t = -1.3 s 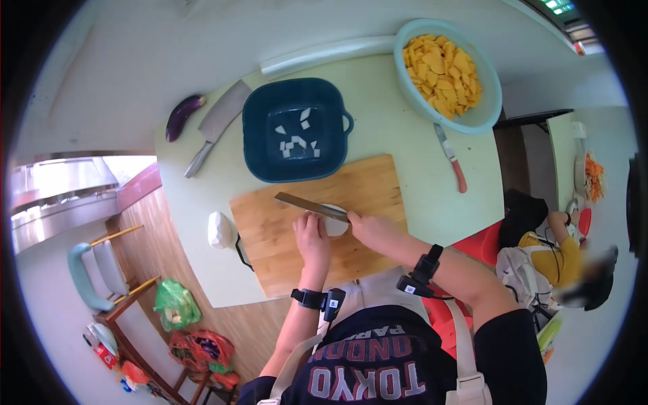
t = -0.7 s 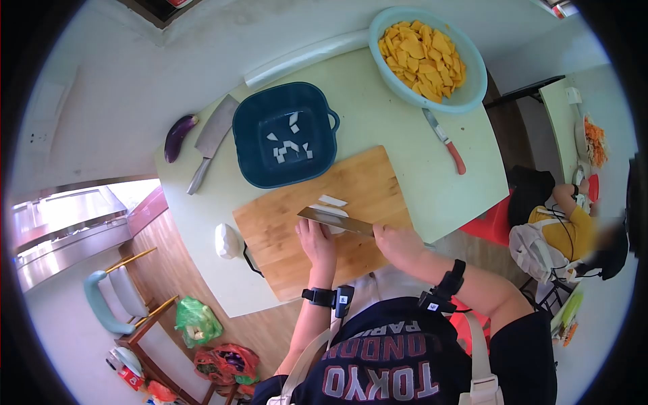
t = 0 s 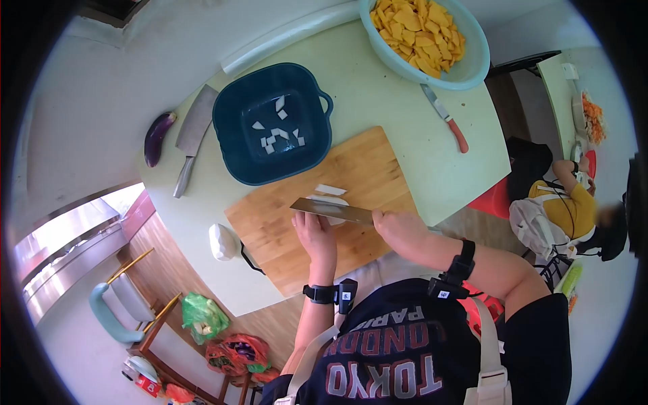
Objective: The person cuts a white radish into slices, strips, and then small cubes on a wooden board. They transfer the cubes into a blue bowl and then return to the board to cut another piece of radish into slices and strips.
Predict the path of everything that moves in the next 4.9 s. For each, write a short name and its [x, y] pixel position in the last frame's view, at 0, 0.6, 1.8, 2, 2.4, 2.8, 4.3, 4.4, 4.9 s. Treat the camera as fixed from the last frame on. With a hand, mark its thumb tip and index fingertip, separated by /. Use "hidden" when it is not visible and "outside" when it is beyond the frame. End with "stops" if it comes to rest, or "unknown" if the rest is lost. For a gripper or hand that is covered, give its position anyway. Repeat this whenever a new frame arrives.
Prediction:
steel cleaver: [333, 211] [316, 192] [319, 211] [322, 206] [331, 202] [342, 217] stops
white radish strip: hidden [330, 193] [331, 203] [331, 203] [333, 200] [338, 204] [343, 180] stops
white radish strip: hidden hidden hidden hidden hidden [340, 210] [353, 192] stops
left hand: [319, 215]/[316, 202] [320, 215]/[320, 211] [318, 219]/[314, 206] [319, 216]/[317, 212] [319, 216]/[318, 212] [291, 226]/[285, 220] [315, 220]/[314, 218] [315, 220]/[314, 218] [312, 219]/[310, 206]
right hand: [388, 229]/[386, 221] [358, 205]/[352, 196] [369, 222]/[369, 217] [367, 216]/[365, 211] [377, 215]/[359, 203] [391, 222]/[382, 208] [388, 235]/[391, 229] [388, 234]/[391, 228] [384, 231]/[389, 227]

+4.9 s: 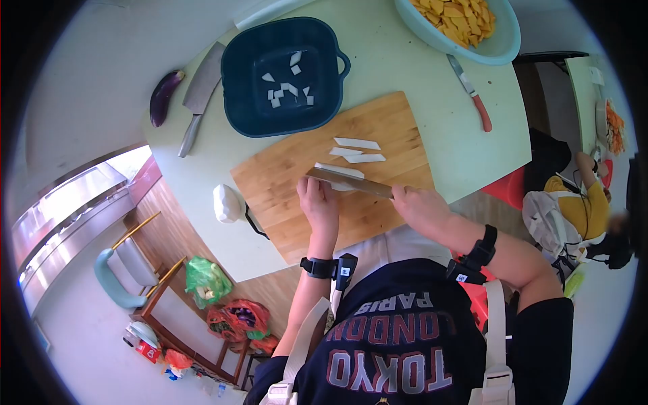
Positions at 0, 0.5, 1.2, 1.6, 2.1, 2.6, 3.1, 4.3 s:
steel cleaver: [350, 182] [332, 177] [351, 189] [346, 186] [325, 178] [345, 192] [362, 160] [325, 181]
white radish strip: hidden [365, 179] [365, 179] [365, 179] [365, 179] [375, 173] [381, 167] [380, 162]
white radish strip: hidden hidden hidden hidden [338, 171] [357, 173] [368, 171] [368, 171]
left hand: [322, 182]/[320, 168] [325, 181]/[321, 172] [325, 189]/[325, 180] [325, 186]/[323, 176] [326, 184]/[326, 181] stops
right hand: [398, 201]/[404, 197] [381, 192]/[384, 186] [404, 213]/[405, 208] [401, 207]/[399, 201] [375, 194]/[374, 189] [391, 194]/[379, 183] [404, 194]/[401, 180] [367, 197]/[374, 191]

